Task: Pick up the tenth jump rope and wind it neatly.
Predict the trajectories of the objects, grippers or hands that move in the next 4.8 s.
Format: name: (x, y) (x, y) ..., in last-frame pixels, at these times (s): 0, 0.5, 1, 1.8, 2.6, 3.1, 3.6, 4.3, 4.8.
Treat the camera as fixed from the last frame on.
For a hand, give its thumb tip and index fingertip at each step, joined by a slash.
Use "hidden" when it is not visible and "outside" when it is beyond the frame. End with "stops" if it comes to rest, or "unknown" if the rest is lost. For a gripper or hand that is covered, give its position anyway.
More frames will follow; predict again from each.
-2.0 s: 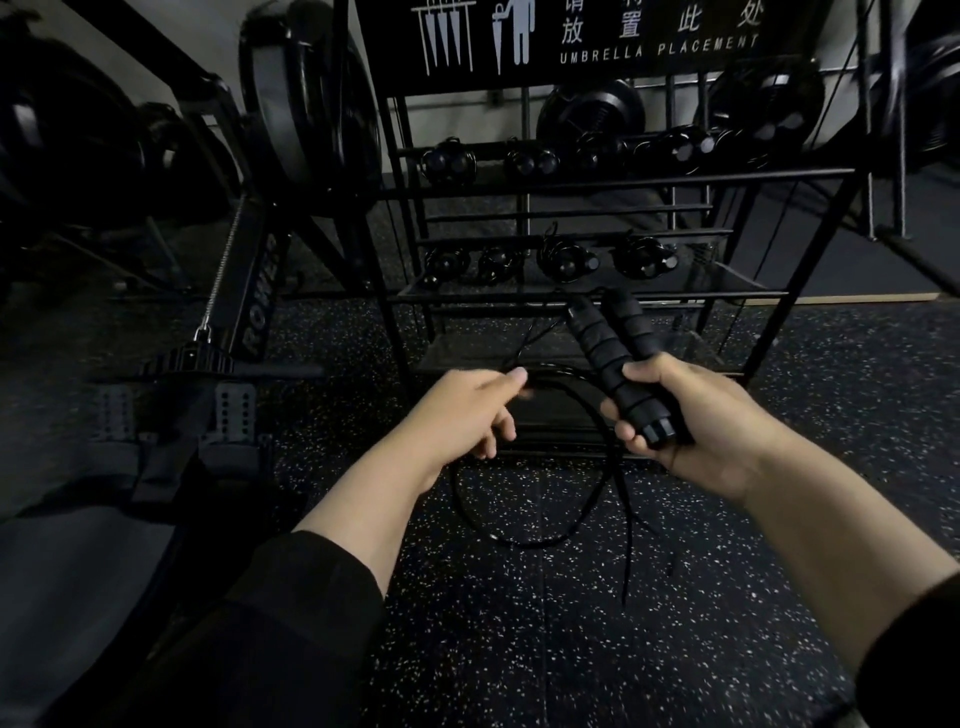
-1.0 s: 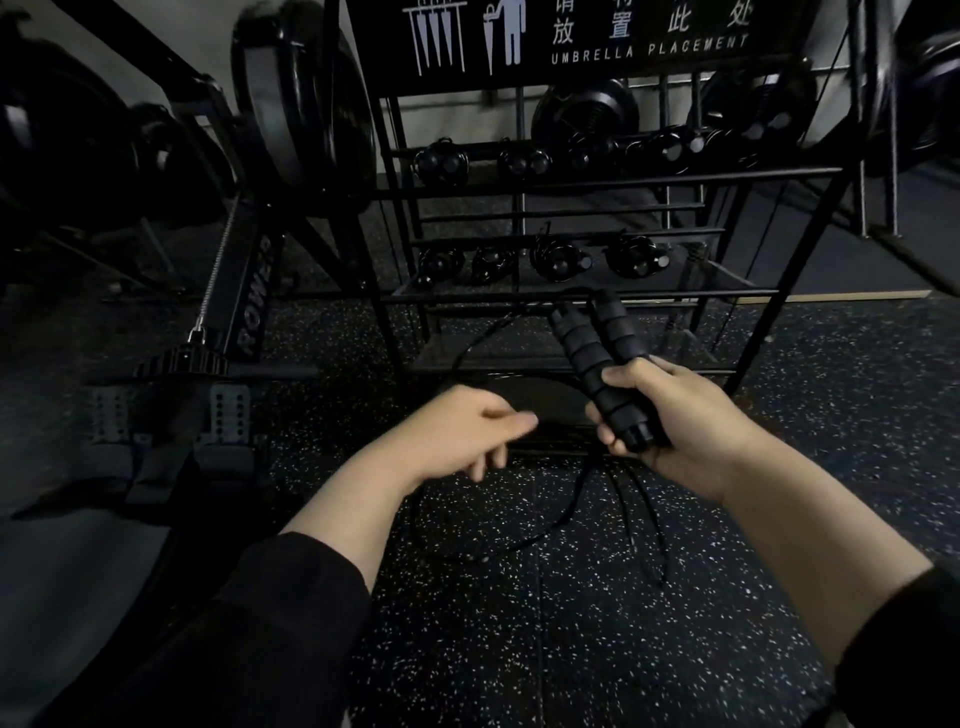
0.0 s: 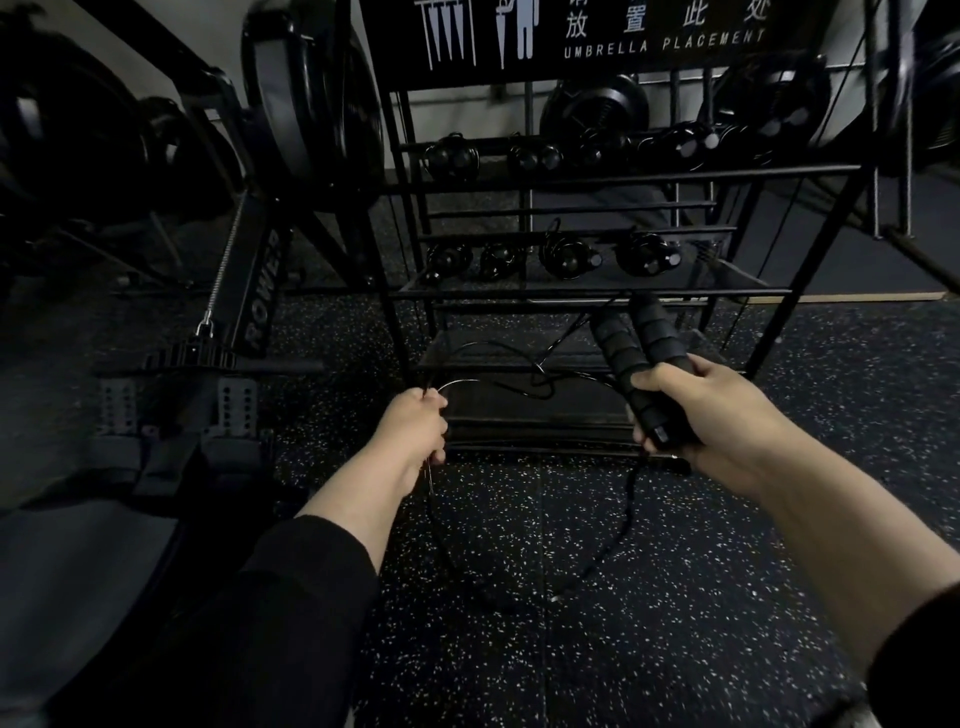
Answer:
black jump rope with foam handles: (645, 371) (610, 391) (600, 437) (602, 382) (573, 500) (572, 504) (610, 385) (583, 454) (576, 489)
left hand: (435, 388)/(450, 404) (480, 356)/(458, 302) (518, 394)/(557, 371) (562, 401)/(548, 419) (582, 454)/(549, 448) (588, 440)/(548, 443) (550, 386)/(565, 406) (568, 431)/(556, 448) (585, 414)/(561, 417)
right hand: (629, 379)/(630, 374) (591, 406)/(593, 400) (605, 470)/(578, 454) (598, 425)/(601, 402) (584, 563)/(580, 518) (533, 483)/(592, 509) (612, 369)/(620, 407) (573, 452)/(624, 471) (586, 465)/(588, 495)

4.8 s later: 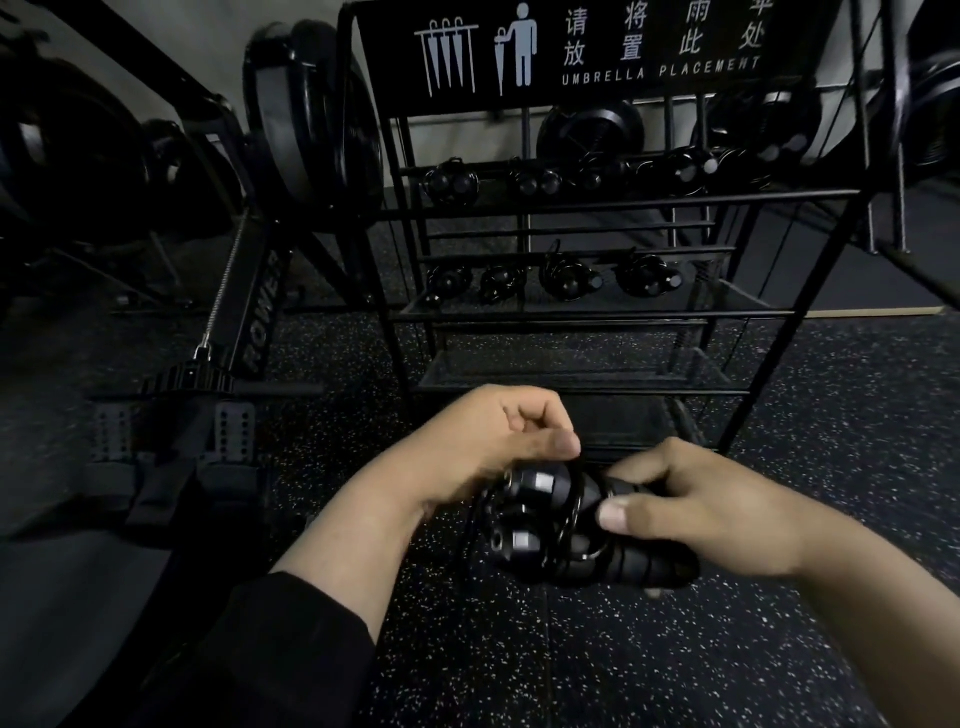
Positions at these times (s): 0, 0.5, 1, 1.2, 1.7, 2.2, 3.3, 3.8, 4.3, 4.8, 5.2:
black jump rope with foam handles: (585, 533) (606, 427) (606, 454) (593, 519) (577, 486) (630, 399) (596, 418) (624, 396) (579, 499) (572, 436) (619, 369)
left hand: (592, 451)/(568, 455) (549, 427)/(559, 447) (584, 457)/(575, 474) (597, 492)/(579, 480) (595, 392)/(581, 433) (602, 446)/(590, 476) (590, 430)/(593, 465) (600, 439)/(595, 465) (592, 486)/(581, 472) (543, 452)/(549, 483) (582, 419)/(586, 443)
right hand: (597, 512)/(597, 538) (616, 440)/(609, 419) (626, 484)/(627, 469) (612, 535)/(606, 517) (601, 508)/(572, 495) (631, 407)/(645, 406) (628, 446)/(636, 421) (646, 410)/(653, 393) (596, 510)/(584, 478) (629, 467)/(616, 432) (658, 386)/(655, 360)

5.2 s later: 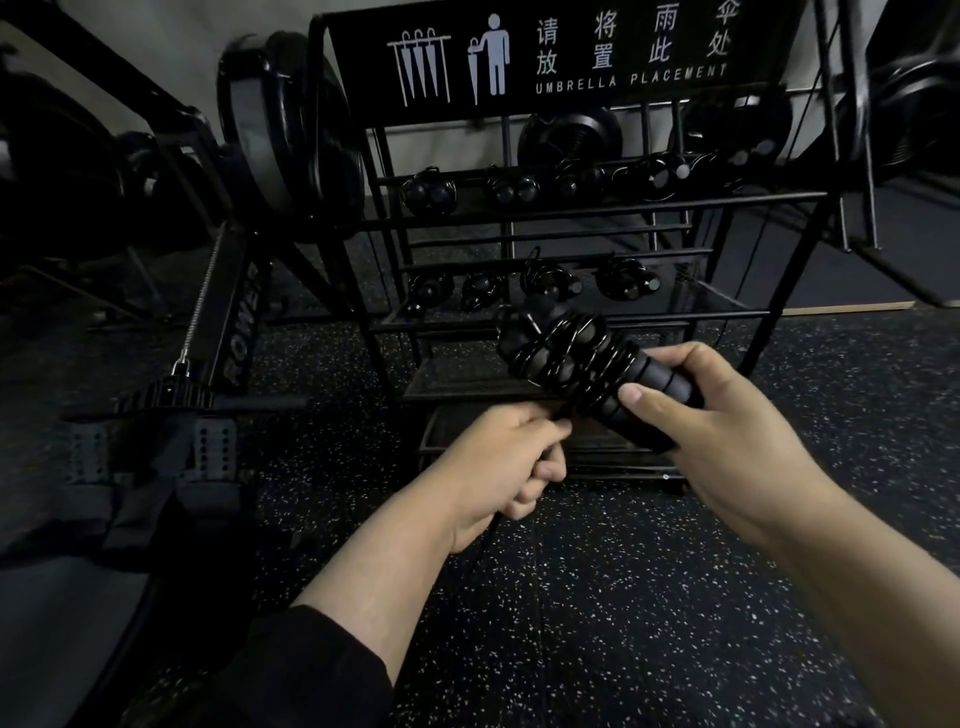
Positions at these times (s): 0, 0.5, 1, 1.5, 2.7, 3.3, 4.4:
black jump rope with foam handles: (595, 375) (579, 442) (547, 530) (597, 368) (602, 407) (609, 424) (600, 422)
left hand: (562, 427)/(566, 451) (554, 455)/(547, 460) (564, 463)/(543, 454) (557, 406)/(564, 426) (590, 378)/(561, 379) (620, 445)/(609, 352) (529, 358)/(525, 332)
right hand: (633, 392)/(630, 366) (610, 446)/(614, 424) (595, 519)/(582, 488) (641, 387)/(636, 359) (581, 410)/(596, 341) (606, 399)/(592, 363) (617, 381)/(605, 359)

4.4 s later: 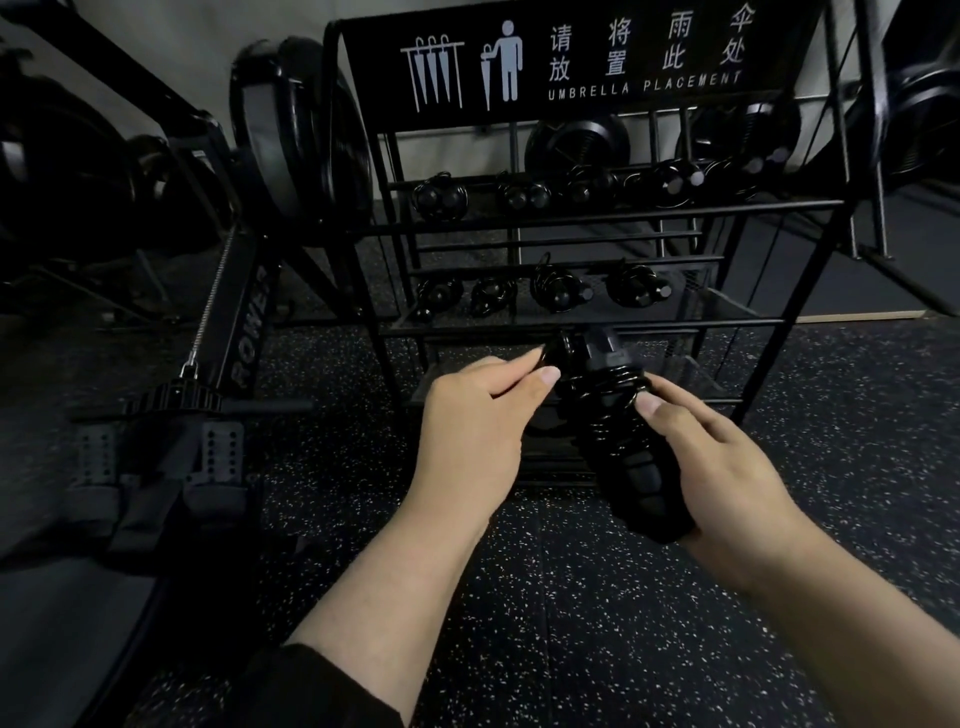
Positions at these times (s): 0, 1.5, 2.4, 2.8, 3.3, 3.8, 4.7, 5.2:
black jump rope with foam handles: (618, 432) (644, 422) (638, 448) (636, 450) (635, 446) (630, 439) (630, 438) (639, 439)
left hand: (546, 366)/(542, 340) (522, 348)/(535, 321) (603, 399)/(618, 370) (606, 403)/(625, 375) (592, 398)/(615, 373) (603, 412)/(583, 433) (600, 414)/(616, 367) (612, 419)/(625, 371)
right hand: (636, 391)/(624, 368) (660, 373)/(616, 393) (624, 410)/(611, 399) (616, 413)/(599, 389) (636, 403)/(633, 407) stops

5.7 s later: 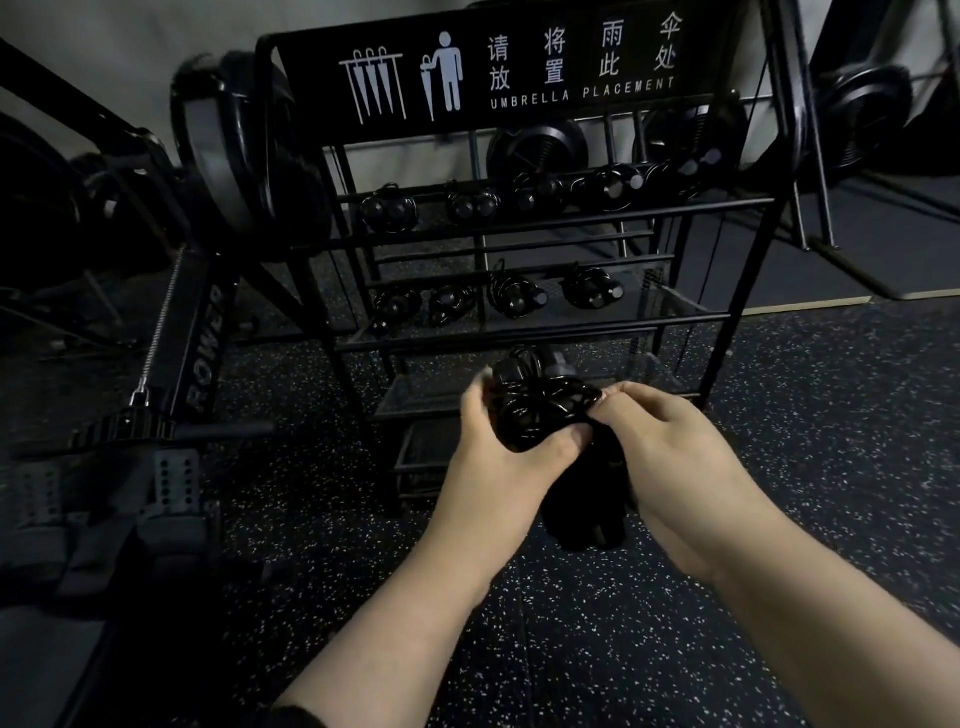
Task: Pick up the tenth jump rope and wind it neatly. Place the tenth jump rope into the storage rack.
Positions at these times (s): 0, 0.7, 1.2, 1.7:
black jump rope with foam handles: (567, 438) (537, 426) (513, 444) (624, 368)
left hand: (594, 425)/(520, 368) (546, 418)/(536, 395) (504, 390)/(519, 415) (485, 361)/(486, 366)
right hand: (587, 405)/(570, 428) (578, 418)/(568, 438) (536, 453)/(525, 445) (646, 376)/(637, 387)

